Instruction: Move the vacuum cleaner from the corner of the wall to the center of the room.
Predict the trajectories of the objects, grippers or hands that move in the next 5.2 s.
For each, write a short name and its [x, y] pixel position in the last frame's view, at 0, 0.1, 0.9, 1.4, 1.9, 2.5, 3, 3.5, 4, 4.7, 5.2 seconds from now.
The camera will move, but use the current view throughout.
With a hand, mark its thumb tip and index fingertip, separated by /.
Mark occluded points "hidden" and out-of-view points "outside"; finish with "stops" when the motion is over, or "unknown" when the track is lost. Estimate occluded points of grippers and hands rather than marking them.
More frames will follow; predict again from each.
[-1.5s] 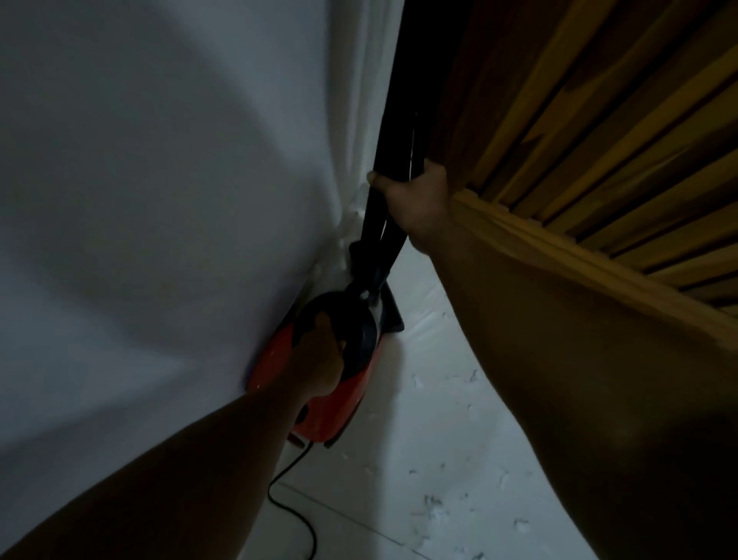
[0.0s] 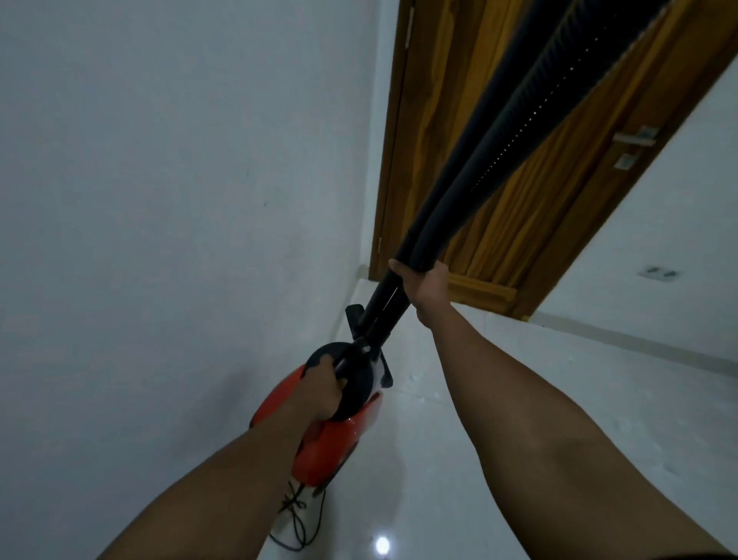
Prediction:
red and black vacuum cleaner canister: [327, 406] [329, 424] outside outside outside outside outside outside outside outside outside
black vacuum wand with hose and floor nozzle: [413, 252] [417, 260] [453, 479] outside outside outside outside outside outside outside outside
left hand: [344, 374]/[335, 364] [346, 393]/[334, 383] outside outside outside outside outside outside outside outside outside
right hand: [390, 263]/[406, 257] [394, 273]/[411, 265] [417, 497]/[442, 476] outside outside outside outside outside outside outside outside

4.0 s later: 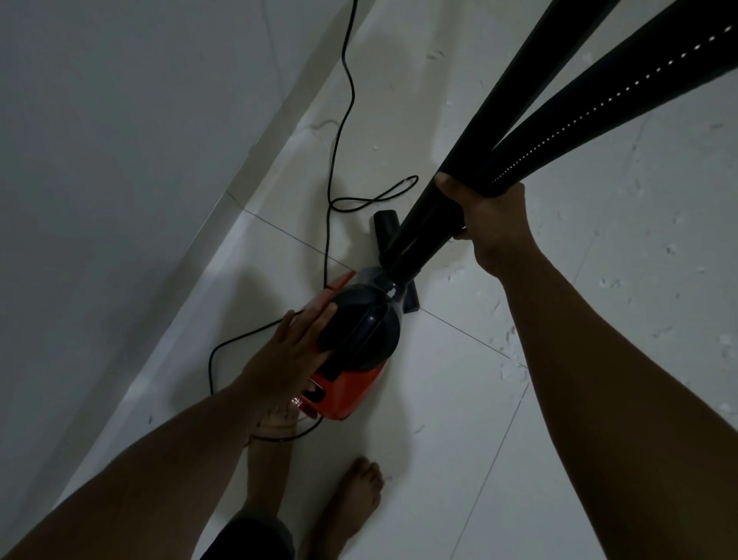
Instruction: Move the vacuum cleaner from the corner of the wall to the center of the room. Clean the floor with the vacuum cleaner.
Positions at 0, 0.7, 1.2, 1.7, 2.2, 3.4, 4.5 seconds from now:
red and black vacuum cleaner canister: [351, 341] [349, 344] [321, 372] stops
black vacuum wand with hose and floor nozzle: [465, 171] [468, 165] [468, 155] outside hidden hidden hidden
left hand: [317, 385]/[342, 324] [314, 393]/[343, 329] [369, 266]/[379, 237] outside unknown
right hand: [438, 181]/[446, 175] [437, 180]/[450, 172] [433, 183]/[448, 174] [419, 166]/[438, 178] [626, 56]/outside unknown

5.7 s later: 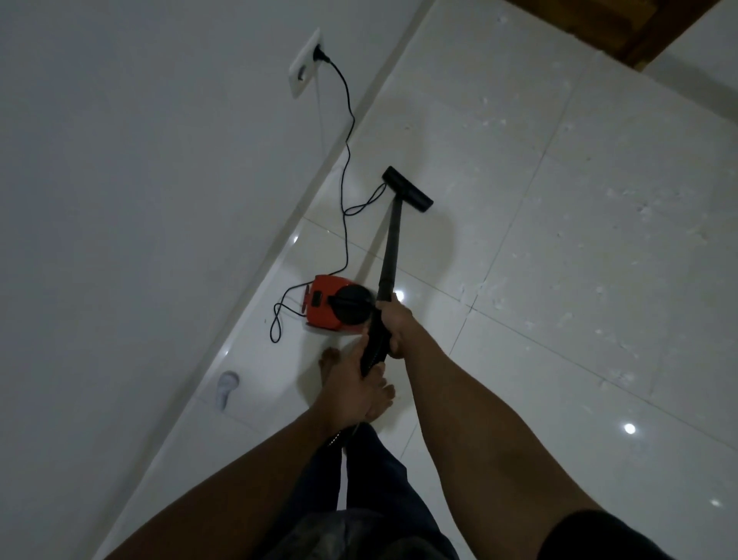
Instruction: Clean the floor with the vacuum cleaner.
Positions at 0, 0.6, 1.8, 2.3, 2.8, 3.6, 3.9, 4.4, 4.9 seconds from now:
black vacuum wand with hose and floor nozzle: [389, 268] [376, 236] [417, 147] [447, 140] [436, 166] [413, 191] [451, 181] [489, 138] [504, 121]
left hand: [382, 365]/[387, 345] [362, 329]/[356, 296] [410, 231]/[402, 201] [463, 206]/[449, 185] [442, 236]/[443, 205] [400, 263]/[399, 233] [439, 243]/[435, 219] [507, 201]/[498, 179] [530, 174]/[522, 154]
right hand: [377, 307]/[377, 298] [362, 269]/[371, 255] [399, 195]/[416, 175] [430, 193]/[441, 173] [422, 209]/[428, 195] [407, 227]/[409, 225] [436, 223]/[442, 214] [471, 185]/[477, 172] [483, 174]/[488, 158]

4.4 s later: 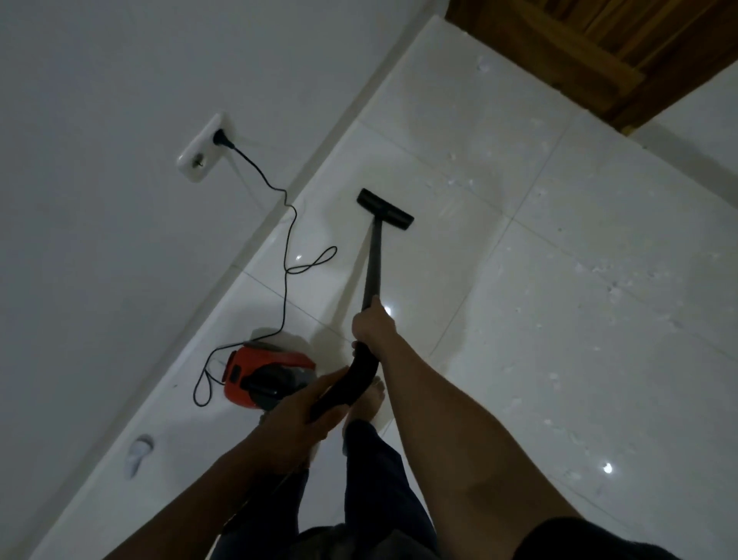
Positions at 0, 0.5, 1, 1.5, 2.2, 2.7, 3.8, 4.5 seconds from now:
black vacuum wand with hose and floor nozzle: [372, 283] [395, 261] [443, 232] [437, 170] [413, 104] [464, 68] outside outside
left hand: [349, 404]/[352, 363] [382, 370]/[384, 334] [432, 318]/[429, 288] [405, 233]/[412, 209] [385, 150]/[394, 128] [441, 104]/[442, 86] [479, 3]/outside [474, 14]/[470, 2]
right hand: [360, 322]/[379, 296] [380, 304]/[397, 276] [426, 267]/[441, 248] [421, 210]/[437, 200] [402, 151]/[416, 145] [446, 115]/[460, 110] [470, 27]/[483, 17] [461, 27]/[466, 35]

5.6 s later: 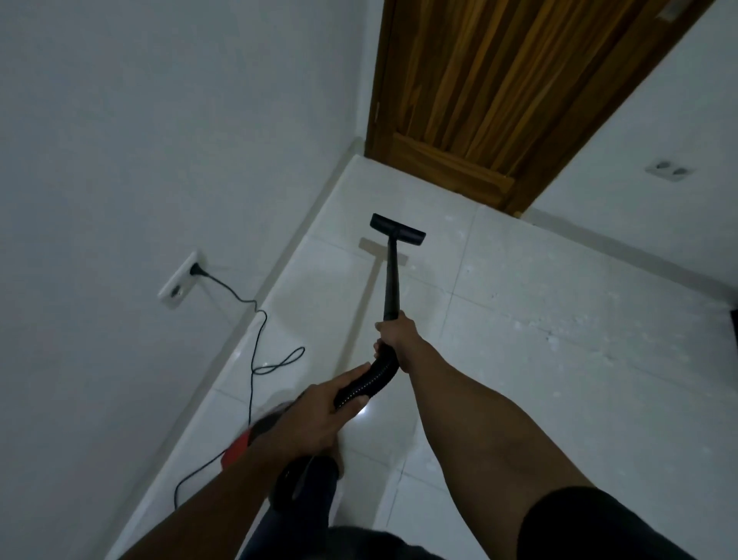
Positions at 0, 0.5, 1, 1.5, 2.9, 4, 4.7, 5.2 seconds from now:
red and black vacuum cleaner canister: [244, 446] [244, 446] outside outside [246, 473] stops
black vacuum wand with hose and floor nozzle: [391, 300] [388, 516] outside outside outside [422, 477] [440, 342] [462, 261]
left hand: [366, 395]/[369, 360] outside outside outside outside outside [436, 420]/[439, 391] [464, 304]/[460, 280]
right hand: [378, 326]/[385, 318] [374, 516]/[379, 498] outside outside outside [410, 510]/[419, 491] [427, 374]/[432, 369] [447, 286]/[449, 292]

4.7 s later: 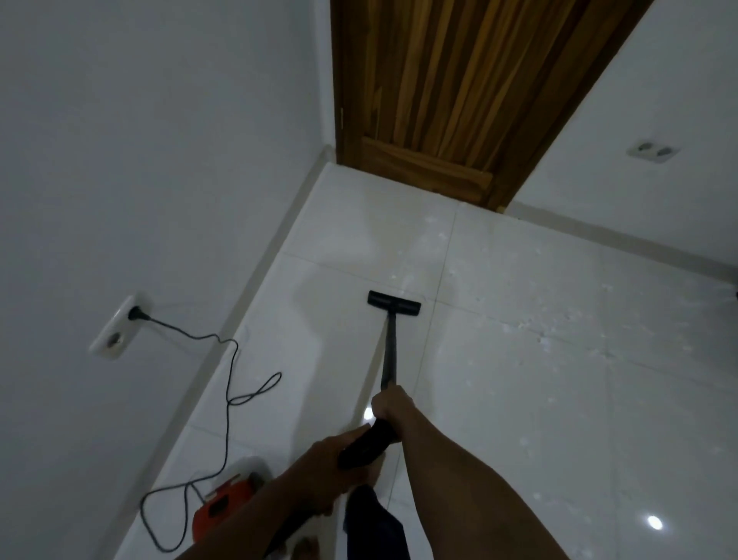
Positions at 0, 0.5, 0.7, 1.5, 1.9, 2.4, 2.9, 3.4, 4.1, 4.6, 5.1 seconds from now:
black vacuum wand with hose and floor nozzle: [389, 369] [413, 275] [414, 255] [431, 176] [429, 148] [431, 141] [438, 140] [440, 141] [430, 176] [427, 268] [458, 438]
left hand: [373, 466]/[379, 431] [406, 328]/[405, 300] [404, 301]/[401, 278] [425, 204]/[419, 197] [429, 173]/[424, 159] [424, 157]/[417, 149] [427, 157]/[423, 144] [428, 158]/[422, 148] [409, 218]/[410, 195] [404, 339]/[403, 308] outside/[441, 539]
right hand: [380, 403]/[390, 395] [401, 303]/[407, 308] [403, 281]/[411, 286] [425, 202]/[432, 200] [422, 175]/[428, 172] [420, 163]/[417, 173] [427, 163]/[425, 172] [428, 163]/[426, 173] [413, 204]/[414, 215] [408, 290]/[410, 300] [434, 459]/[447, 433]

